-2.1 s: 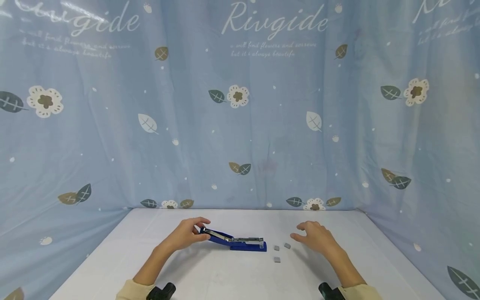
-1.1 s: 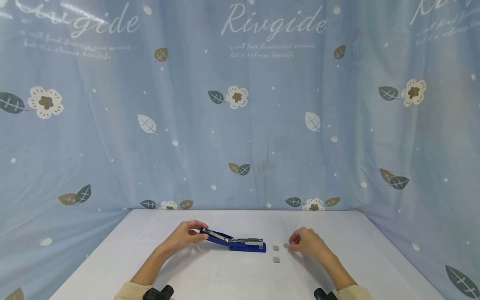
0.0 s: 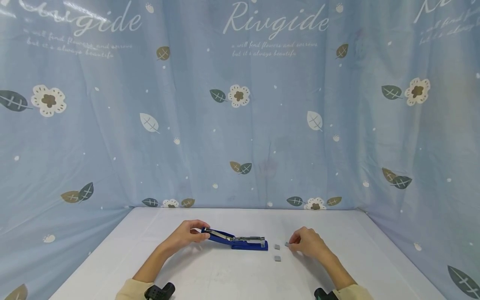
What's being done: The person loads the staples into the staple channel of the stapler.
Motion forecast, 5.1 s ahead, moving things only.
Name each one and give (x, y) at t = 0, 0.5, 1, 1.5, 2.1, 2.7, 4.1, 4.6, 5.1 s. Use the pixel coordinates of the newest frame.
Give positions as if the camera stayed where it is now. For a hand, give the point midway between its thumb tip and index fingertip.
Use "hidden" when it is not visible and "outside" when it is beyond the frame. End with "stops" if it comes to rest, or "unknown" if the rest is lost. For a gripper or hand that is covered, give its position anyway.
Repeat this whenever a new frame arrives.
small strip of staples: (287, 244) (287, 245) (285, 241) (281, 238) (273, 236) (267, 236) (262, 239) stops
right hand: (290, 249) (289, 249) (287, 246) (283, 242) (274, 239) (267, 240) (262, 242) stops

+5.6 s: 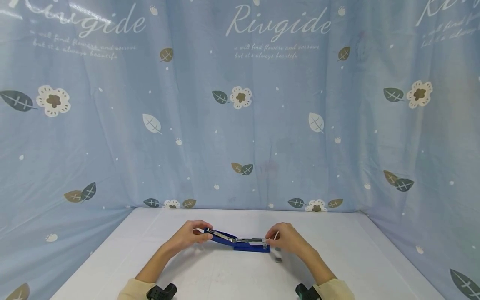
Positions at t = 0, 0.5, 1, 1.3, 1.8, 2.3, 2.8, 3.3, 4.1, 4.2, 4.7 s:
right hand: (264, 244) (265, 245) (266, 245) (269, 246) (273, 249) (276, 250) stops

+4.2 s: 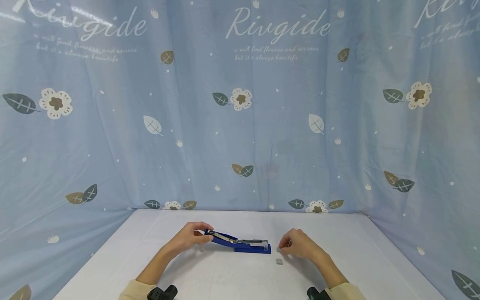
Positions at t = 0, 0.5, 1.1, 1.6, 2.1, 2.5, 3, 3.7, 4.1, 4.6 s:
small strip of staples: (278, 250) (279, 249) (277, 244) (275, 243) (273, 243) (270, 242) (266, 241) (261, 241) stops
right hand: (279, 254) (279, 253) (277, 247) (274, 246) (273, 246) (270, 246) (265, 245) (261, 244) stops

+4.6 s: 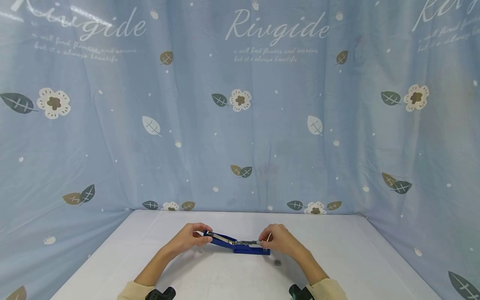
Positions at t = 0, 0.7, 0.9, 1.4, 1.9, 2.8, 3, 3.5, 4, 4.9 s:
right hand: (258, 246) (258, 246) (258, 246) (260, 248) (260, 248) (267, 246) (270, 245) (276, 250) (276, 257) (279, 267)

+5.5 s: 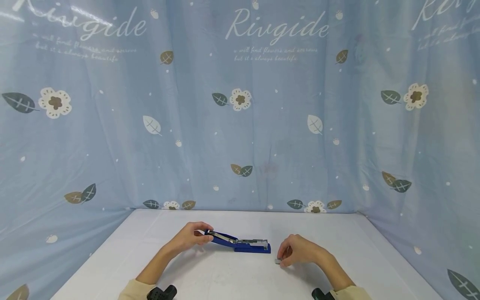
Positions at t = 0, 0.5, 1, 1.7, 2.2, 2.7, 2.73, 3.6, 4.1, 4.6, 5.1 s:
small strip of staples: (277, 262) (278, 261) (278, 261) (278, 260) (277, 252) (273, 243) (272, 243) (264, 239) (259, 241) (255, 241) (253, 241)
right hand: (279, 266) (279, 266) (279, 266) (279, 263) (278, 255) (274, 246) (274, 245) (264, 243) (259, 244) (255, 243) (254, 244)

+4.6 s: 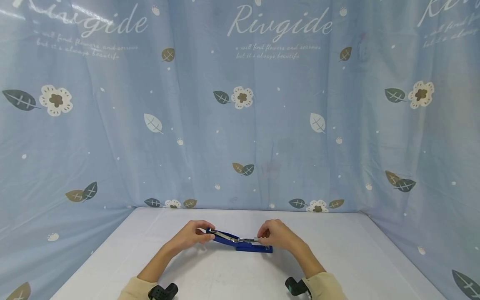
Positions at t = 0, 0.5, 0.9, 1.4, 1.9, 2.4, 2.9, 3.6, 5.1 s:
right hand: (257, 243) (256, 243) (256, 243) (255, 244) (255, 244) (258, 242) (261, 242) (269, 244) (270, 251)

